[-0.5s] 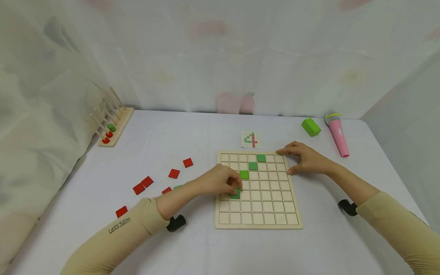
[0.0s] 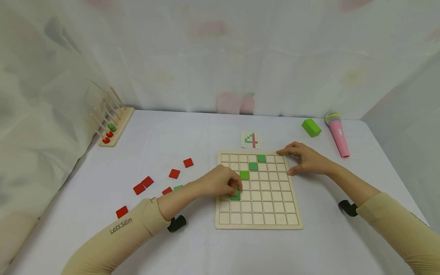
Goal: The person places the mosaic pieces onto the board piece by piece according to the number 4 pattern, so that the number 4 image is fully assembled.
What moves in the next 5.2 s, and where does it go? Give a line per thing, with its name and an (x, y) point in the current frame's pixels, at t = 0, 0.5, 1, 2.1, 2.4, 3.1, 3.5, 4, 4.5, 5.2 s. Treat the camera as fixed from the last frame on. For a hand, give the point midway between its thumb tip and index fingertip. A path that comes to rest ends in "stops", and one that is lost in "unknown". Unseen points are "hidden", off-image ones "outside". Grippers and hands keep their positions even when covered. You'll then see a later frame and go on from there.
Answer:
lime green square tile: (191, 189) (191, 189) (191, 189) (191, 189) (191, 189) (191, 189) (192, 186) (194, 185) (207, 185) (235, 188)
left hand: (234, 196) (234, 195) (229, 192) (189, 186) (187, 188) (186, 191) (187, 190) (188, 188) (202, 187) (231, 187)

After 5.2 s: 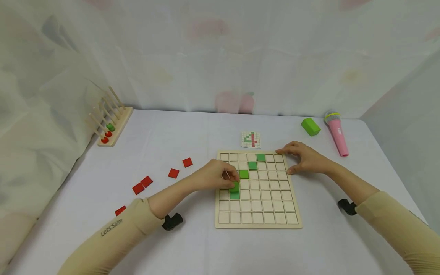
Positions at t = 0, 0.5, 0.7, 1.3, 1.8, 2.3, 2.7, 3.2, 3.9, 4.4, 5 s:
lime green square tile: (234, 187) (246, 190) (246, 192) stops
left hand: (231, 186) (244, 189) (245, 191) (243, 194) (243, 195) (242, 193) (235, 186) (205, 181) (175, 188) stops

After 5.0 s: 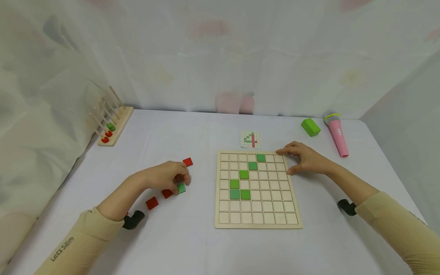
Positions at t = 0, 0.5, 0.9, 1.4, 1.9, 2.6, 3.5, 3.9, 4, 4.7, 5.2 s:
green square tile: (181, 188) (184, 186) (189, 187) (203, 184) (226, 183) (254, 187) (256, 192) stops
left hand: (176, 190) (180, 190) (183, 191) (196, 187) (222, 186) (251, 186) (254, 190) (254, 194) (254, 194) (253, 194) (246, 180)

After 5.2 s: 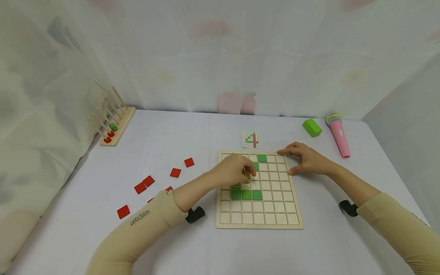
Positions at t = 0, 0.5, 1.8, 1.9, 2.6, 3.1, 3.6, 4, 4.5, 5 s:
red square tile: (189, 162) (189, 162) (189, 162) (189, 162) (189, 162) (189, 162) (191, 162) (206, 159) (235, 158) (255, 154)
left hand: (247, 180) (221, 158) (185, 158) (185, 159) (185, 163) (183, 164) (186, 160) (203, 159) (233, 159) (253, 152)

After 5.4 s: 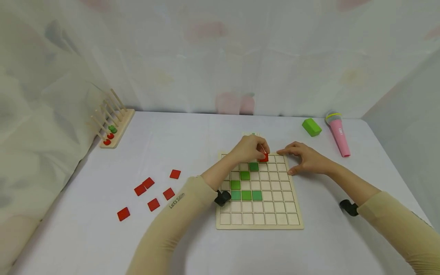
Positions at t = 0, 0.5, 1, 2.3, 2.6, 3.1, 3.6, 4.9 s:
left hand: (262, 156) (262, 164) (261, 166) (213, 151) (190, 158) (171, 171) stops

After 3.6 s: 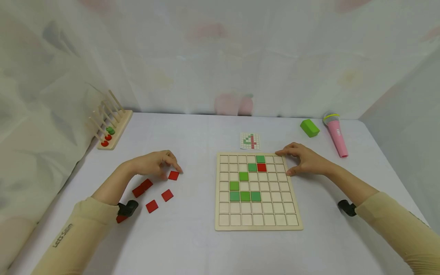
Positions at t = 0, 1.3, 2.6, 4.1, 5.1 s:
red square tile: (173, 176) (176, 174) (229, 163) (263, 176) (264, 178)
left hand: (168, 176) (169, 174) (226, 162) (260, 174) (259, 177)

